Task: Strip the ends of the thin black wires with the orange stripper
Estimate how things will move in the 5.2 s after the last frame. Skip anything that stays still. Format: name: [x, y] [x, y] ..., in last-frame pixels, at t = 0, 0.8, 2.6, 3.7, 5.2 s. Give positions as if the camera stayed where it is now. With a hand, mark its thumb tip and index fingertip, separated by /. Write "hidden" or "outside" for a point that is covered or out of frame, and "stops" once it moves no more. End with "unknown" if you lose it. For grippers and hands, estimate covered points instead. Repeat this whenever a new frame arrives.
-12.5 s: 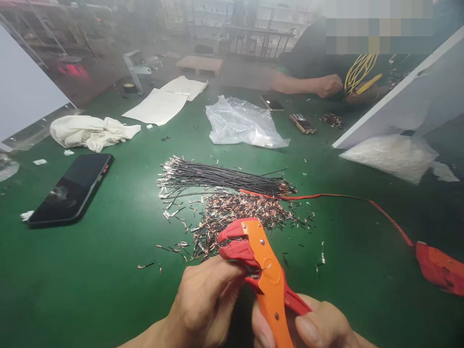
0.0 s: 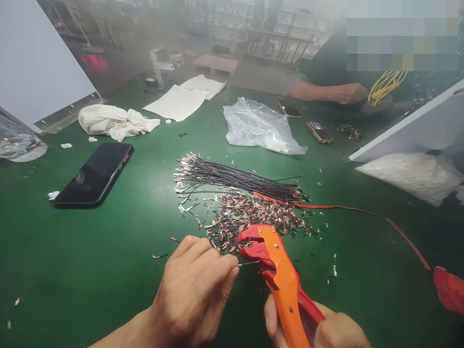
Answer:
orange and red wire stripper: [281, 273] [282, 283] [307, 259] [292, 281] [289, 267]
thin black wire: [243, 264] [257, 283] hidden [267, 284] [260, 274]
left hand: [224, 266]/[237, 272] [243, 283]/[255, 298] [265, 324]/outside [255, 287]/[260, 312] [249, 276]/[253, 285]
right hand: outside/[269, 328] outside outside/[284, 272] [329, 347]/outside [309, 283]/[285, 317]

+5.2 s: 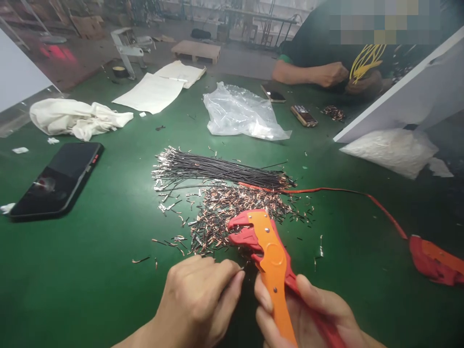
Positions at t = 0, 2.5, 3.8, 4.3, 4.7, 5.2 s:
orange and red wire stripper: [273, 257] [200, 263] [135, 201] [166, 205] [178, 209] [198, 219]
thin black wire: hidden hidden hidden [351, 178] [431, 38] [275, 222]
left hand: [233, 271]/[238, 280] outside/[209, 268] [166, 226]/[149, 204] [185, 239]/[177, 216] [192, 248]/[186, 224] [199, 251]/[199, 236]
right hand: [292, 271]/[269, 309] [222, 336]/[199, 315] [271, 195]/[258, 188] [311, 182]/[304, 172] unknown

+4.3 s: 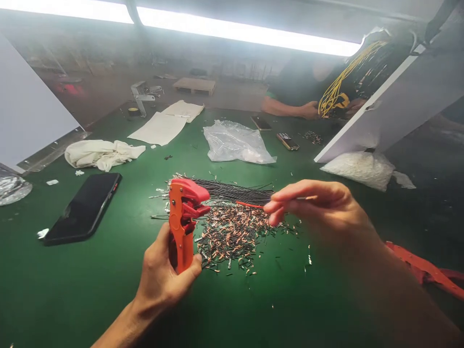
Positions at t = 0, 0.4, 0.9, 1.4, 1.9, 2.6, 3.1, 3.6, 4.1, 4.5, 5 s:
orange and red wire stripper: [183, 222] [191, 225] [206, 234] [211, 236] [213, 239] [213, 238] [205, 232] [200, 229] [210, 241] stops
thin black wire: [294, 200] [321, 130] [263, 231] [273, 239] [266, 242] [267, 247] stops
left hand: [198, 249]/[190, 232] [203, 256]/[198, 237] [207, 261]/[207, 247] [209, 259]/[209, 248] [210, 262]/[209, 252] [210, 261]/[209, 255] [204, 258]/[205, 250] [198, 256]/[201, 253] [208, 262]/[209, 251] [207, 263]/[207, 252] [208, 258]/[208, 249]
right hand: [276, 202]/[270, 197] [429, 68]/[365, 103] [276, 239]/[268, 238] [283, 247]/[276, 239] [279, 249]/[270, 244] [279, 253]/[271, 249] [282, 256]/[275, 252] [280, 257]/[272, 253] [282, 255]/[275, 249] [284, 254]/[277, 250] [280, 251]/[273, 247]

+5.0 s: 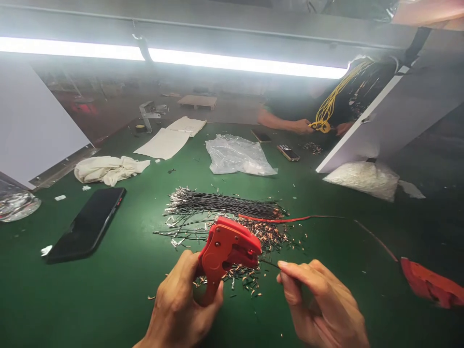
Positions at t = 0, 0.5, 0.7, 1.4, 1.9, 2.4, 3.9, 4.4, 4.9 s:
thin black wire: [273, 265] [269, 262] [269, 262] [268, 262] [266, 261] [266, 257] [270, 260] [253, 266] hidden
left hand: [212, 277]/[212, 267] [214, 279]/[215, 265] [213, 278]/[214, 266] [214, 281]/[216, 271] [214, 285]/[215, 281] [211, 283]/[216, 280] [215, 294]/[216, 285] [214, 296]/[215, 289] [229, 308]/[222, 286]
right hand: [286, 271]/[278, 266] [283, 269]/[273, 266] [283, 270]/[275, 267] [277, 271]/[267, 265] [277, 271]/[265, 264] [277, 268]/[268, 260] [286, 271]/[276, 267] [263, 275]/[256, 273] [225, 334]/[217, 298]

